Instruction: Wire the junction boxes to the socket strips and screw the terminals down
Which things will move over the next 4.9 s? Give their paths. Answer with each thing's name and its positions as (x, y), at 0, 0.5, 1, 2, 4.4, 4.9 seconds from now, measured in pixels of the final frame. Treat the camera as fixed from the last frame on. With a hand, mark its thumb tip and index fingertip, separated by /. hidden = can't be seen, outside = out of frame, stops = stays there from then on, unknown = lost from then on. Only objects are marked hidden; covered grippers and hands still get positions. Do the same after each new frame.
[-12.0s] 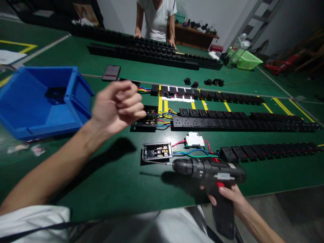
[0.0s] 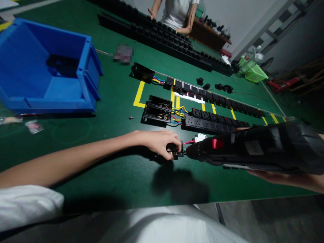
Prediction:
black cordless drill: (253, 148) hidden hidden (175, 190) (174, 182) (174, 182)
open black junction box: (167, 151) (167, 150) (169, 149) (173, 151) (198, 160) (170, 149)
left hand: (171, 158)/(178, 153) (172, 159)/(179, 153) (175, 161)/(183, 153) (168, 144)/(162, 143) (182, 131)/(190, 117) (169, 159)/(172, 140)

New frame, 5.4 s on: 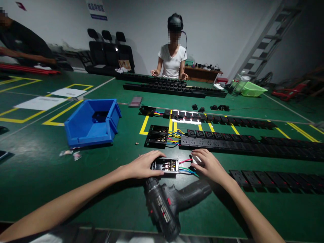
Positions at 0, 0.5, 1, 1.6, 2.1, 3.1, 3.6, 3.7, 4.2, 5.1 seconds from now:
black cordless drill: (171, 201) (171, 201) (171, 201) (168, 202) (157, 201) (136, 200) stops
black socket strip with red switches: (278, 182) (278, 182) (278, 182) (278, 182) (298, 181) (293, 178) (291, 177) (291, 177) (281, 170) (265, 159)
open black junction box: (165, 165) (165, 165) (166, 165) (166, 165) (166, 165) (157, 163) (155, 162) (156, 161) (157, 153) (156, 149)
white circuit breaker: (197, 159) (197, 159) (198, 158) (202, 157) (202, 157) (202, 157) (194, 154) (194, 152) (189, 141) (189, 141)
left hand: (163, 174)/(166, 158) (163, 173)/(166, 158) (164, 173)/(166, 158) (182, 218)/(194, 194) (167, 229)/(172, 220) (164, 172)/(170, 155) (161, 170)/(170, 156) (162, 168)/(170, 154) (165, 161)/(173, 148) (164, 156)/(172, 140)
right hand: (192, 164)/(191, 155) (192, 164)/(191, 155) (193, 164)/(192, 155) (210, 159)/(208, 150) (249, 171)/(245, 167) (229, 164)/(231, 166) (196, 162)/(194, 151) (198, 160)/(195, 147) (212, 152)/(211, 141) (264, 149)/(268, 145)

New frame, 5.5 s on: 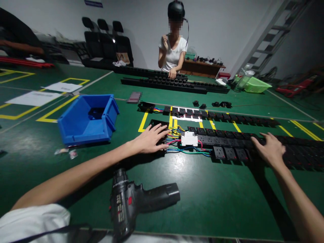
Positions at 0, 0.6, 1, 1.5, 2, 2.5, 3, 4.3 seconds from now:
black strip of square sockets: (251, 135) (249, 134) (247, 133) (257, 118) (252, 125) (250, 127) (250, 127) (256, 124)
open black junction box: (158, 124) (158, 124) (158, 123) (164, 106) (156, 118) (157, 119) (157, 119) (158, 114)
left hand: (167, 145)/(171, 130) (167, 126)/(167, 118) (165, 128)/(167, 118) (170, 115)/(173, 102) (166, 118)/(166, 119) (166, 115)/(164, 120) (167, 113)/(166, 120) (189, 110)/(185, 110)
right hand: (252, 137)/(257, 134) (206, 129)/(207, 125) (212, 132)/(213, 125) (235, 120)/(232, 112) (220, 122)/(222, 126) (211, 120)/(220, 127) (211, 119)/(218, 123) (240, 106)/(239, 108)

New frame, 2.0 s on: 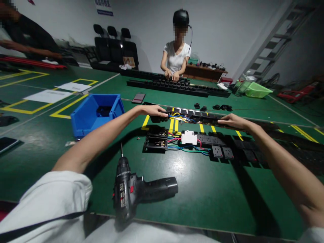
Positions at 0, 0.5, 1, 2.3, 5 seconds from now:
black strip of square sockets: (248, 126) (246, 127) (246, 127) (253, 126) (260, 171)
open black junction box: (159, 116) (159, 118) (159, 117) (161, 112) (148, 155)
left hand: (168, 116)/(168, 118) (168, 115)/(166, 120) (169, 113)/(168, 119) (189, 110)/(186, 111) (174, 168)/(180, 165)
right hand: (218, 122)/(221, 127) (211, 121)/(219, 128) (211, 120)/(218, 124) (238, 109)/(238, 111) (305, 185)/outside

